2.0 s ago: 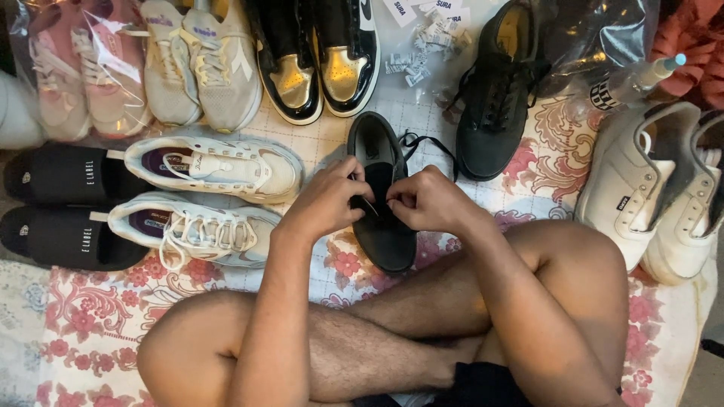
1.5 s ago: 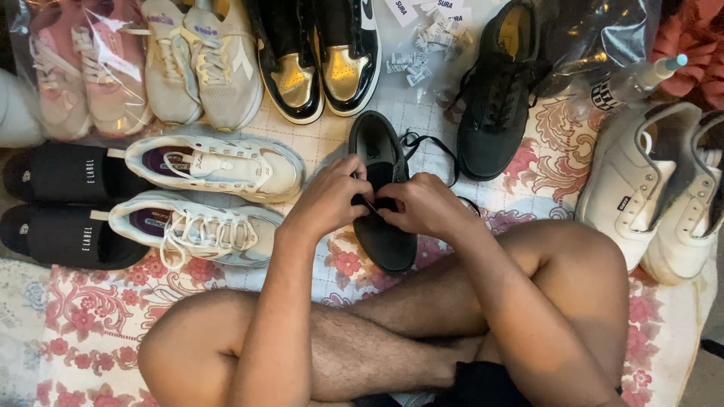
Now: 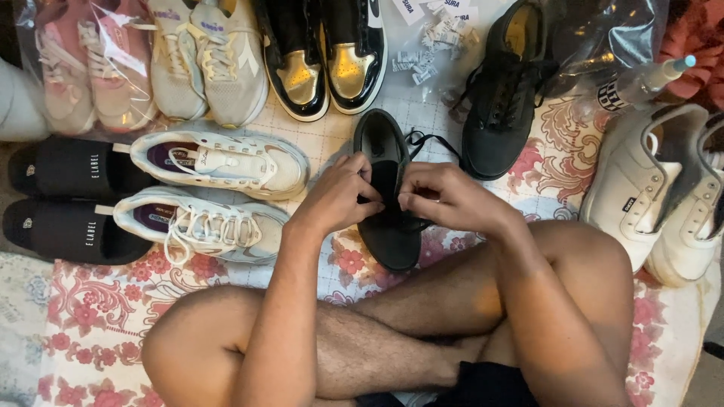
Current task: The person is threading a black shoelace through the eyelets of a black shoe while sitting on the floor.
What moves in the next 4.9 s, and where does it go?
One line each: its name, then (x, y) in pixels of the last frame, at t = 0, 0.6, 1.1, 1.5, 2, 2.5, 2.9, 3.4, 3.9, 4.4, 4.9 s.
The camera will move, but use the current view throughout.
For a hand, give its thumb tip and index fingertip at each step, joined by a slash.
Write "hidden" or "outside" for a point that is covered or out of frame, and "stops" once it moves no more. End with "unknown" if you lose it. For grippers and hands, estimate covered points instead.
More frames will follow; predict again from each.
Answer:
black shoelace: (424, 158) (419, 170) (425, 171) (430, 172) (432, 166) (431, 177) (438, 198) (443, 191) (432, 187) stops
left hand: (381, 208)/(376, 206) (383, 207)/(380, 206) (385, 190)/(376, 193) (372, 168)/(366, 156) (386, 217)/(389, 195) (399, 192)/(396, 191) (391, 185)/(389, 193) (390, 185)/(391, 188) (421, 190)/(413, 206) (370, 211)/(372, 228) (363, 204)/(360, 221)
right hand: (404, 199)/(413, 210) (393, 174)/(398, 174) (413, 181)/(415, 177) (425, 221)/(427, 218) (420, 201)/(412, 195) (425, 211)/(429, 213) (445, 224)/(448, 229) (465, 136)/(466, 127) (432, 146)/(432, 138) (444, 136)/(448, 126) (455, 124)/(463, 116)

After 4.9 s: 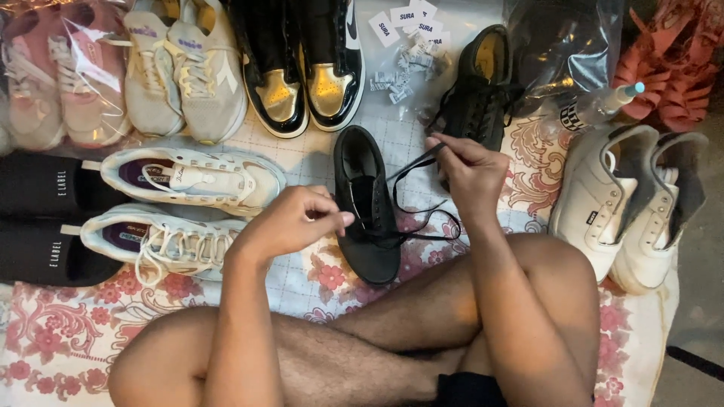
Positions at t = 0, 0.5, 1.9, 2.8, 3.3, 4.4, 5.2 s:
black shoelace: (409, 206) (413, 189) (397, 170) (387, 172) (381, 184) (404, 186) (401, 182)
left hand: (344, 220)/(341, 237) (365, 178)/(364, 188) (348, 206)/(349, 216) (349, 215)/(347, 225) (347, 217)/(347, 227) (353, 212)/(342, 208) (359, 229)/(352, 233)
right hand: (430, 143)/(437, 135) (427, 155)/(416, 130) (368, 218)/(368, 218) (366, 195)/(365, 194) (402, 164)/(400, 166) (496, 151)/(466, 135) (384, 227)/(389, 219)

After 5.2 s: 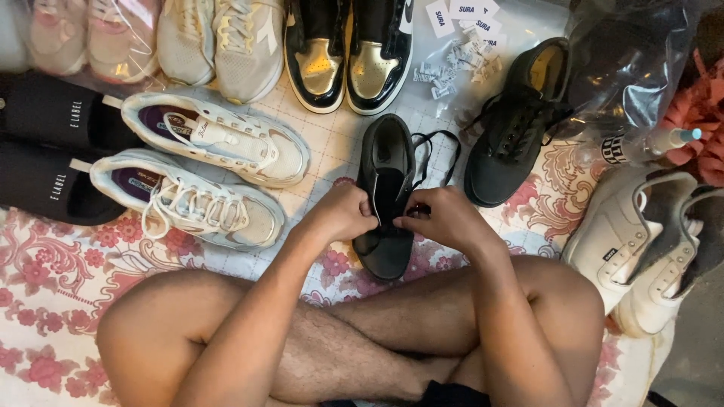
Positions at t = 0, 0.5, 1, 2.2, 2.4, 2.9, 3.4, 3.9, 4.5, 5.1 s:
left hand: (373, 220)/(364, 223) (356, 197)/(350, 188) (354, 196)/(351, 184) (363, 211)/(373, 186) (382, 202)/(372, 209) (351, 209)/(352, 221) (366, 212)/(351, 216) (360, 212)/(364, 216) (366, 212)/(366, 213) (377, 215)/(367, 215)
right hand: (402, 224)/(408, 216) (406, 226)/(414, 213) (386, 228)/(380, 213) (390, 216)/(385, 214) (393, 219)/(389, 220) (391, 246)/(391, 250) (392, 248)/(393, 252) (390, 250)/(393, 253) (388, 217)/(382, 213) (396, 216)/(390, 215)

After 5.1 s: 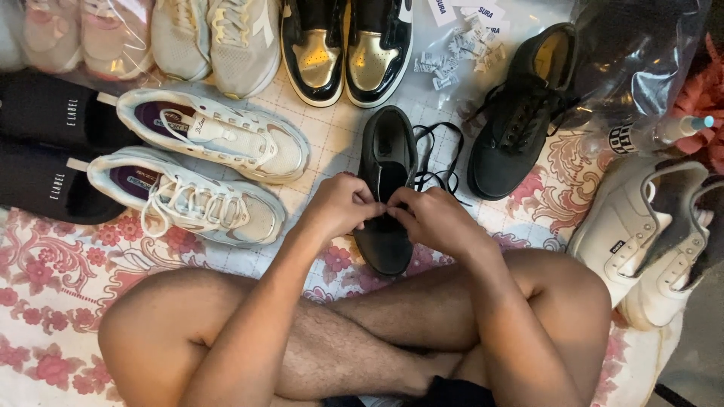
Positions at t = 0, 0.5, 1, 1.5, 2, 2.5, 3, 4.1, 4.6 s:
left hand: (380, 210)/(370, 211) (372, 215)/(371, 211) (375, 207)/(367, 209) (379, 206)/(356, 186) (372, 217)/(363, 193) (379, 223)/(384, 206) (380, 219)/(376, 208) (361, 212)/(382, 204) (366, 206)/(374, 198)
right hand: (398, 211)/(393, 210) (411, 214)/(407, 212) (437, 215)/(430, 212) (475, 192)/(474, 181) (472, 176)/(473, 168) (483, 160)/(486, 157) (494, 152)/(494, 153) (474, 144)/(467, 154) (454, 152)/(454, 164)

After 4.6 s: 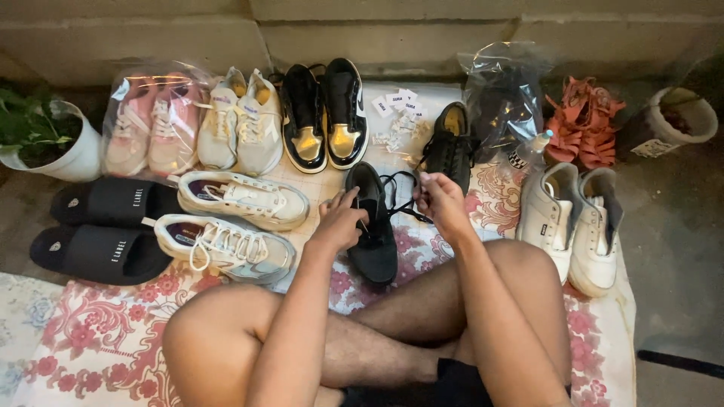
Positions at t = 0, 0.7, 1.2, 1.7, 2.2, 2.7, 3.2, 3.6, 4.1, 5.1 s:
black shoelace: (402, 198) (386, 213) (376, 199) (368, 180) (404, 192) (403, 190) (405, 189) (398, 189) (405, 191) (410, 184)
left hand: (359, 231)/(365, 224) (344, 229)/(359, 215) (343, 236)/(356, 217) (358, 239)/(363, 227) (377, 230)/(374, 216) (381, 222)/(377, 218) (387, 192)/(381, 189) (345, 164)/(348, 167) (358, 206)/(362, 186) (384, 214)/(373, 217)
right hand: (426, 175)/(427, 185) (374, 188)/(374, 194) (369, 146)/(373, 173) (397, 74)/(380, 96) (403, 237)/(403, 226) (392, 232)/(403, 221) (395, 231)/(405, 222) (401, 224)/(404, 220) (408, 218)/(407, 216) (391, 222)/(396, 226)

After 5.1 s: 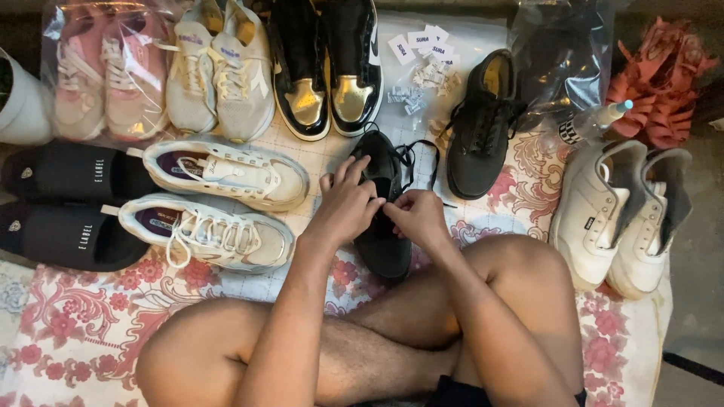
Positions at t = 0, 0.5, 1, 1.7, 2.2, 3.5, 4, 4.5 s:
black shoelace: (407, 170) (408, 169) (397, 195) (386, 205) (381, 219) (379, 222) (369, 224) (376, 225)
left hand: (382, 199)/(371, 203) (368, 200)/(357, 212) (317, 234)/(299, 228) (354, 186)/(356, 160) (318, 172)/(314, 147) (369, 211)/(361, 224) (333, 232)/(324, 233) (370, 225)/(359, 228)
right hand: (389, 209)/(394, 213) (402, 189)/(408, 194) (440, 152)/(433, 161) (424, 182)/(439, 172) (414, 185)/(411, 176) (392, 203)/(397, 217) (392, 190)/(413, 214) (395, 183)/(408, 190)

